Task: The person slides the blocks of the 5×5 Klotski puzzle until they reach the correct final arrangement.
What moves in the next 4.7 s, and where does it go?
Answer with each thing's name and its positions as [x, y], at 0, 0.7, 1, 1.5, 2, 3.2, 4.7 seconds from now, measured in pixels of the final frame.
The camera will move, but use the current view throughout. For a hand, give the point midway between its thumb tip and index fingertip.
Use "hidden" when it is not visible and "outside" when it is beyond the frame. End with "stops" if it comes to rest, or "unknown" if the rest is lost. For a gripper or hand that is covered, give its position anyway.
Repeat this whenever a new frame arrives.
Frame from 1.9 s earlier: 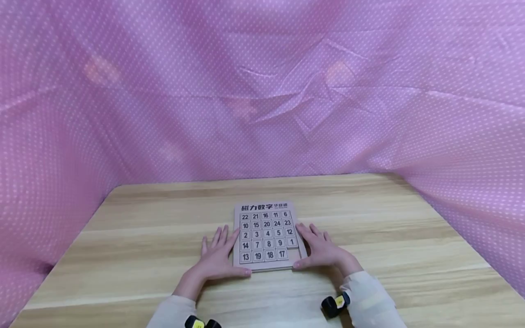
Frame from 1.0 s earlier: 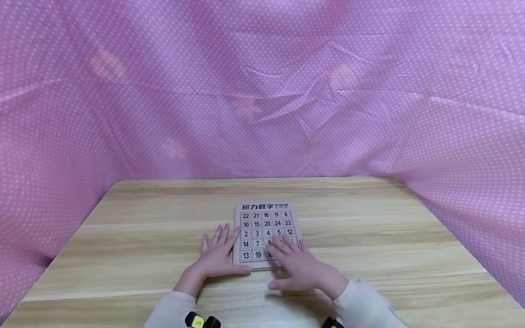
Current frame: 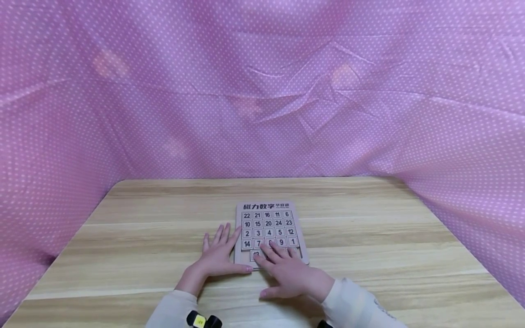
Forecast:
number tile 14: [247, 244] [247, 244] [247, 248] [247, 255] stops
number tile 7: [258, 243] [258, 243] [258, 243] [258, 243] [258, 243] hidden [246, 243]
number tile 8: [270, 242] [270, 242] [270, 242] [270, 242] [270, 242] hidden [258, 243]
number tile 9: [281, 242] [281, 242] [281, 242] [281, 242] hidden hidden [269, 242]

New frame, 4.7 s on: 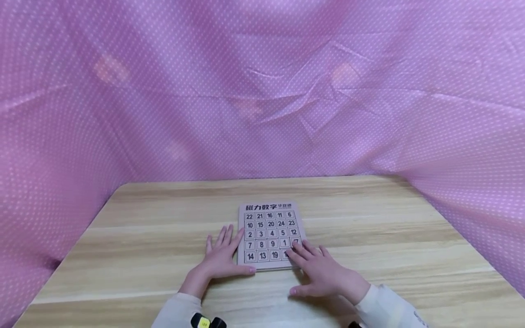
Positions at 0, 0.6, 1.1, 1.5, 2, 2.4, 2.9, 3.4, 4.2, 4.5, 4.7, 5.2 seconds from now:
number tile 18: [286, 254] [286, 254] [286, 254] [286, 254] [286, 254] [286, 254] [286, 254] hidden hidden hidden [298, 253] [298, 248]
number tile 17: hidden [295, 242] [295, 242] [295, 242] [295, 242] [295, 242] [295, 242] [291, 242] [285, 242] stops
number tile 14: [250, 257] [255, 256] [259, 255] [261, 255] hidden hidden hidden [263, 256] stops
number tile 7: [250, 245] [250, 245] [250, 245] [250, 245] [250, 245] [251, 253] [251, 256] stops
number tile 8: [262, 245] [262, 245] [262, 245] [262, 245] [262, 245] [262, 245] [262, 245] [262, 245] [250, 245] stops
number tile 9: [273, 244] [273, 244] [273, 244] [273, 244] [273, 244] [273, 244] [273, 244] [273, 244] [261, 244] stops
number tile 1: [285, 243] [285, 243] [285, 243] [285, 243] [285, 243] [285, 243] [285, 243] [285, 243] [273, 243] stops

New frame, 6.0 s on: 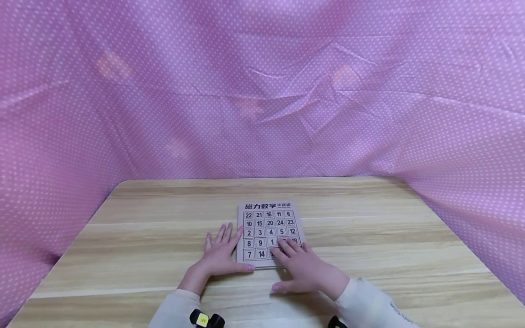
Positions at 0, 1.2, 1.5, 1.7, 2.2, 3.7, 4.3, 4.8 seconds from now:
number tile 18: [294, 241] [294, 241] [294, 241] [294, 241] [294, 241] hidden [284, 242] [284, 242]
number tile 17: [283, 241] [283, 241] [283, 241] [283, 241] [283, 241] hidden [272, 243] [272, 242]
number tile 7: [249, 255] [261, 254] [262, 255] hidden hidden [262, 255] stops
number tile 8: [249, 243] [249, 243] [249, 243] [249, 243] [249, 247] [250, 255] stops
number tile 9: [260, 243] [260, 243] [260, 243] [260, 243] hidden hidden [249, 244] [249, 244]
number tile 1: [272, 242] [272, 242] [272, 242] hidden hidden hidden [260, 244] [261, 243]
right hand: [267, 266] [258, 273] [257, 271] [250, 266] [245, 265] unknown

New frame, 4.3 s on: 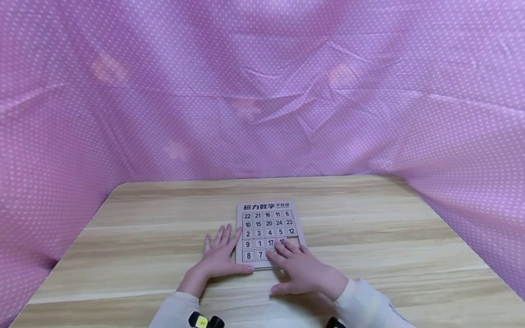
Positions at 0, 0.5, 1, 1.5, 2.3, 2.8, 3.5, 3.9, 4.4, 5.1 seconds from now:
number tile 19: hidden [297, 252] [295, 242] [294, 241] [294, 241] [294, 241] [294, 241] [294, 241] [294, 241] [287, 242]
number tile 8: [249, 256] [249, 256] [249, 256] [249, 256] [257, 255] [259, 255] hidden hidden [261, 255] [261, 255]
number tile 9: [248, 244] [248, 244] [248, 244] [248, 244] [248, 244] [248, 244] [248, 251] [248, 256] stops
right hand: [265, 269] [289, 270] [287, 259] [264, 260] [256, 270] [255, 267] unknown

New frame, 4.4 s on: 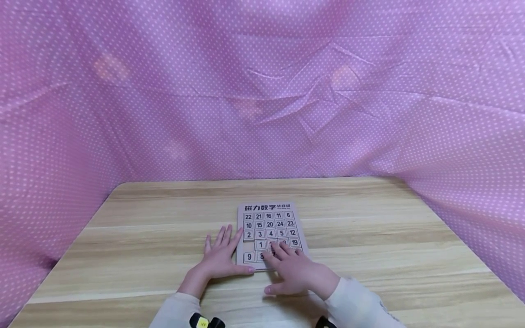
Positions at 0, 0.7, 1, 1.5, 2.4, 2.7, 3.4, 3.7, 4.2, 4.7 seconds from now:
number tile 19: [294, 243] [287, 243] [284, 243] stops
number tile 18: [283, 243] [276, 244] [272, 244] stops
number tile 14: [278, 254] [278, 254] [278, 254] [278, 254] hidden hidden hidden hidden hidden [296, 254]
number tile 9: [249, 257] [249, 257] [249, 257] [249, 257] [249, 257] [249, 257] hidden hidden hidden [260, 256]
number tile 1: [261, 245] [253, 245] [249, 245] stops
right hand: [259, 270] [267, 269] [262, 270] [277, 275] [279, 263] [260, 267] unknown

